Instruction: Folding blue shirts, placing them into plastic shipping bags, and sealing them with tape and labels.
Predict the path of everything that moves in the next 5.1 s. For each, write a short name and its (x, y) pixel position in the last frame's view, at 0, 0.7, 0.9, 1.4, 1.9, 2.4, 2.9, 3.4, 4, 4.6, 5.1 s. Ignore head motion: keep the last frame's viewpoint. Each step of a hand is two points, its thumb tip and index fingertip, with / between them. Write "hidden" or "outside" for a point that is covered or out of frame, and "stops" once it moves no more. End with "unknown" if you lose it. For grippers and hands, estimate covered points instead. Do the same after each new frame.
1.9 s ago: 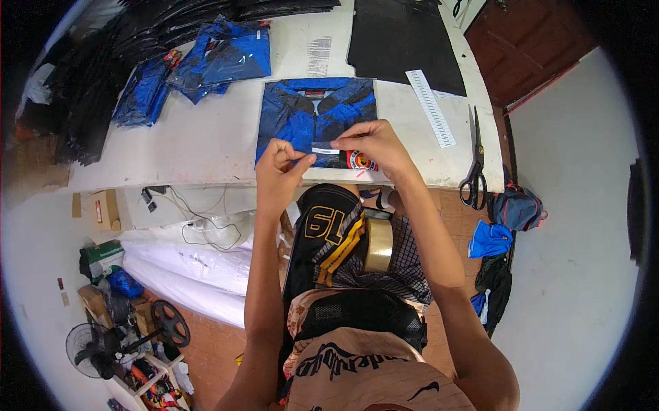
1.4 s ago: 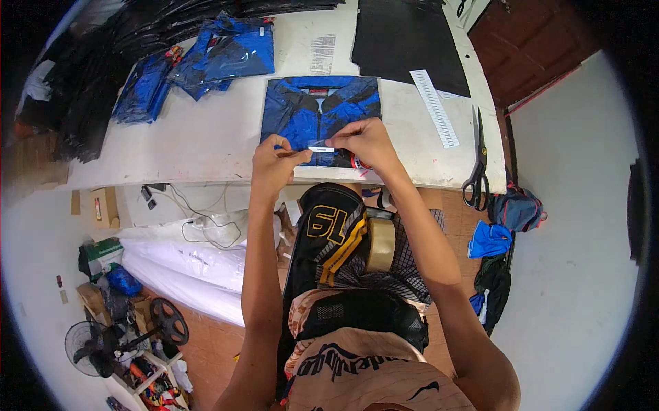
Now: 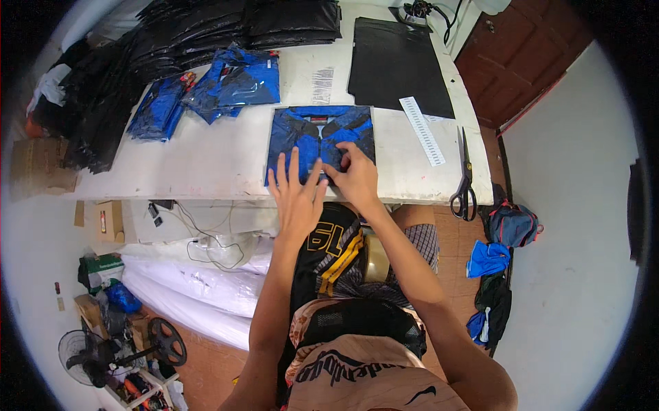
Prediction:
blue shirt in clear bag: (321, 144) (321, 144) (321, 144) (321, 163) (224, 76) stops
blue shirt in clear bag: (159, 107) (159, 107) (159, 107) (159, 107) (159, 107) (159, 107) (157, 105) (210, 55) (319, 116) (338, 155) (342, 154)
small white label: hidden (317, 172) (317, 172) (316, 191) (238, 89) hidden hidden hidden hidden hidden hidden
piece of clear tape: hidden (317, 172) (317, 172) (316, 191) (238, 89) hidden hidden hidden hidden hidden hidden
left hand: (319, 182)/(312, 160) (308, 186)/(303, 165) (300, 186)/(292, 167) (306, 201)/(312, 196) (226, 90)/(225, 83) (195, 133)/(189, 125) (162, 110)/(150, 107) (185, 46)/(181, 22) (315, 131)/(305, 113) (328, 153)/(332, 130) (332, 155)/(322, 129)
right hand: (326, 168)/(339, 152) (324, 164)/(339, 146) (334, 167)/(340, 150) (331, 207)/(321, 189) (319, 207)/(321, 187) (289, 168)/(300, 144) unknown

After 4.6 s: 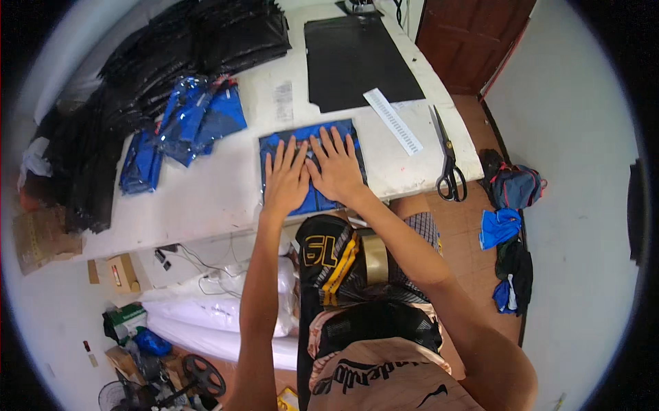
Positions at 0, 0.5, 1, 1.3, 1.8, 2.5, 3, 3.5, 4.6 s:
white printed label strip: (393, 121) (393, 121) (393, 149) (392, 162) (406, 202) (341, 206) (324, 210) (334, 215) (329, 216)
large black scissors: (448, 154) (448, 154) (448, 154) (448, 154) (448, 154) (443, 171) (425, 233) (411, 248) (406, 243)
left hand: (305, 167)/(304, 144) (309, 168)/(293, 145) (380, 228)/(375, 221) (395, 226)/(394, 221) (401, 211)/(409, 215) (377, 207)/(379, 199) (361, 201)/(364, 191) (373, 206)/(375, 195) (369, 209)/(373, 196)
right hand: (311, 161)/(315, 137) (341, 156)/(345, 134) (416, 198)/(415, 177) (421, 193)/(418, 181) (432, 238)/(434, 225) (438, 194)/(444, 188) (425, 283)/(417, 280) (403, 310)/(417, 293) (395, 306)/(415, 293)

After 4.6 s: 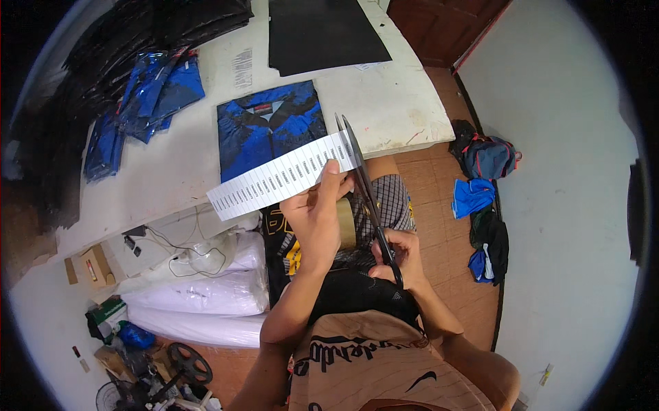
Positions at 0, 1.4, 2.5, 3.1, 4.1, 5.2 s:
white printed label strip: (283, 176) (281, 171) (342, 103) (373, 98) stops
large black scissors: (370, 203) (363, 199) (416, 118) (413, 110) stops
small white label: hidden hidden hidden (333, 134) (320, 142) (284, 148)
left hand: (327, 166)/(330, 153) (322, 164)/(328, 150) (364, 133)/(361, 136) (313, 130)/(305, 129) (314, 146)/(310, 136) (273, 151)/(274, 154)
right hand: (363, 273)/(384, 259) (356, 261)/(379, 258) (416, 146)/(424, 138) (384, 142)/(382, 125) (325, 143)/(321, 137) (293, 144)/(292, 136)

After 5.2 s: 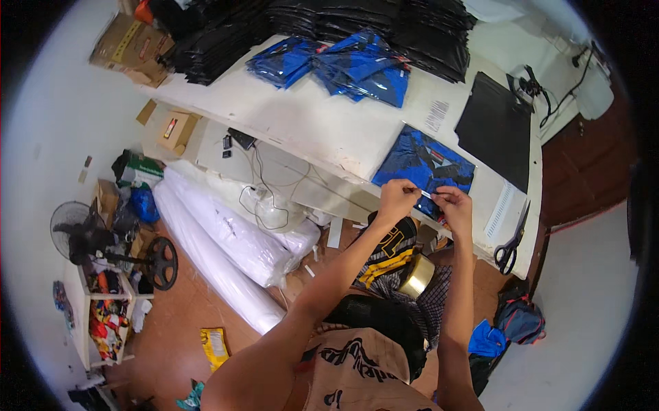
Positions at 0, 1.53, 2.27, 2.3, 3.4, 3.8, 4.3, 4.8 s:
left hand: (419, 189)/(417, 191) (411, 204)/(420, 190) (403, 208)/(411, 191) (404, 208)/(412, 191) (405, 263)/(422, 263) (408, 268)/(424, 265) (398, 292)/(431, 260) (402, 292)/(426, 264)
right hand: (434, 197)/(437, 191) (424, 198)/(432, 195) (425, 199)/(433, 195) (425, 199)/(433, 195) (414, 308)/(414, 292) (408, 303)/(411, 295) (425, 283)/(430, 277) (431, 277)/(435, 272)

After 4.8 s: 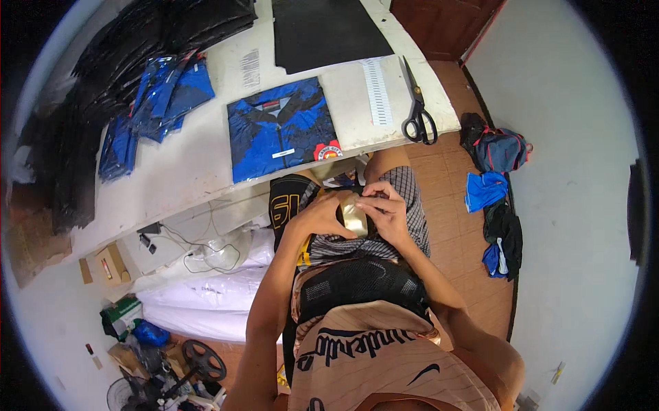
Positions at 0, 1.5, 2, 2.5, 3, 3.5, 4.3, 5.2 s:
large black scissors: (417, 102) (446, 130) (421, 259) (411, 242) (403, 239) (402, 240) (432, 221) (417, 94)
piece of clear tape: hidden hidden hidden (356, 251) (355, 251) (355, 251) (334, 224) (336, 165)
left hand: (351, 237)/(353, 194) (349, 226)/(350, 220) (346, 250)/(353, 243) (347, 261)/(355, 251) (345, 263)/(353, 251) (345, 262)/(353, 251) (331, 237)/(329, 223) (333, 182)/(333, 174)
right hand: (359, 207)/(357, 200) (453, 152)/(448, 152) (476, 272)/(460, 275) (457, 244)/(451, 252) (450, 244)/(445, 249) (449, 244)/(444, 249) (462, 253)/(468, 243) (348, 164)/(344, 150)

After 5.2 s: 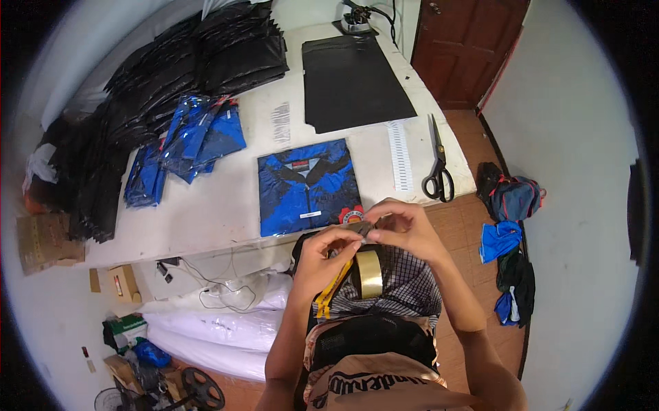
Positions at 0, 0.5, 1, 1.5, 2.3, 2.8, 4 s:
piece of clear tape: (361, 229) (325, 229) (314, 219) (313, 214) stops
left hand: (357, 244)/(358, 237) (322, 238)/(321, 225) (306, 224)/(297, 217) (304, 217)/(293, 215) (307, 216)/(296, 216) (307, 216)/(295, 215) (301, 217)/(291, 216)
right hand: (373, 230)/(370, 216) (335, 224)/(332, 220) (322, 212)/(323, 209) (321, 207)/(325, 204) stops

